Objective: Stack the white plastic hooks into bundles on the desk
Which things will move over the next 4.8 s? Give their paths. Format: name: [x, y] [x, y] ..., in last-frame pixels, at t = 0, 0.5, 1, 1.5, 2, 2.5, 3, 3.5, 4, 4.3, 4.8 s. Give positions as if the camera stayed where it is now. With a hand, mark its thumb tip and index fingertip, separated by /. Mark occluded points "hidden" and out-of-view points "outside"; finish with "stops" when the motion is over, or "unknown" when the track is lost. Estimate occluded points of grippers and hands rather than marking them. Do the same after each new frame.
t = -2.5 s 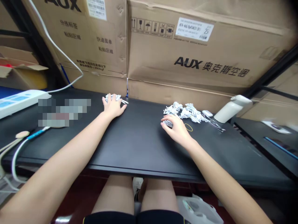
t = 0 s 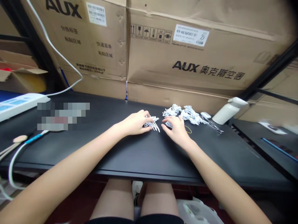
bundle of white plastic hooks: [169, 125] [176, 125] stops
small stack of white plastic hooks: hidden hidden [158, 126] [162, 116] [155, 113] [147, 108] [153, 114] [153, 113] [152, 113] [153, 112] [155, 115]
white plastic hook: hidden hidden hidden hidden hidden hidden hidden [159, 126] [162, 119] [162, 113] [158, 112]
left hand: [152, 128]/[153, 124] [155, 132]/[160, 124] unknown
right hand: [163, 125]/[162, 124] [161, 128]/[159, 128] [163, 127]/[161, 126] [170, 116]/[170, 118] [163, 121]/[162, 119] [154, 132]/[151, 130] [158, 129]/[155, 131] [161, 129]/[158, 128] [169, 116]/[170, 116] [172, 113]/[175, 114] [170, 114]/[173, 115]

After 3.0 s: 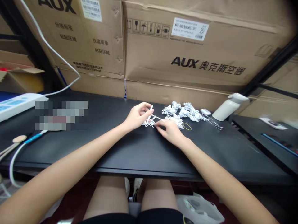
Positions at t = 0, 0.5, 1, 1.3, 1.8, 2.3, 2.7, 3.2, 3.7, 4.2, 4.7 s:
white plastic hook: hidden [158, 124] [161, 116] [160, 110] [157, 109] hidden hidden hidden hidden hidden hidden
left hand: [154, 111]/[152, 109] [154, 110]/[152, 109] [154, 110]/[152, 109] [154, 110]/[153, 109] [157, 115]/[155, 109] [156, 112]/[153, 106] [156, 111]/[154, 105] [156, 110]/[155, 106] [155, 109]/[156, 107] [155, 108]/[157, 108] [156, 112]/[158, 113]
right hand: [157, 126]/[154, 128] [160, 126]/[157, 126] [168, 114]/[169, 114] [171, 110]/[174, 111] [169, 112]/[171, 112] [165, 115]/[166, 115] [163, 116]/[165, 116] [160, 119]/[160, 118] [159, 121]/[157, 121] [157, 123]/[157, 123] [154, 127]/[154, 128]

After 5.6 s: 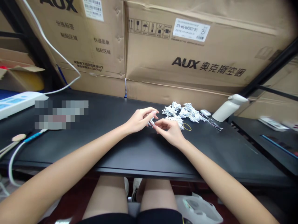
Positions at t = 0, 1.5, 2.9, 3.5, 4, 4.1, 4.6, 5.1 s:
left hand: [156, 113]/[159, 115] [158, 117]/[160, 118] [159, 121]/[161, 122] [159, 122]/[160, 123] stops
right hand: [154, 127]/[154, 128] [154, 130]/[153, 131] [154, 132]/[152, 134] stops

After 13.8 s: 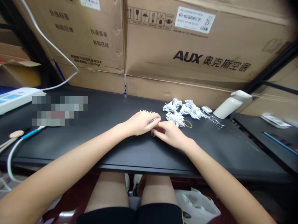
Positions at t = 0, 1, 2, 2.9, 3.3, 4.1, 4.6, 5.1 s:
small stack of white plastic hooks: [153, 121] [152, 121] [153, 121] [153, 122] [153, 123] [154, 118] [155, 114] [155, 112]
left hand: [159, 121]/[158, 124] [159, 121]/[158, 125] [159, 121]/[157, 125] [159, 122]/[158, 126] [159, 120]/[157, 126] [159, 112]/[157, 120] [159, 109]/[160, 112] [160, 112]/[154, 118]
right hand: [153, 131]/[154, 134] [154, 131]/[154, 134] [153, 131]/[154, 134] [154, 132]/[154, 135] [153, 131]/[156, 135] [153, 126]/[152, 129] [155, 121]/[155, 124] [155, 121]/[154, 124]

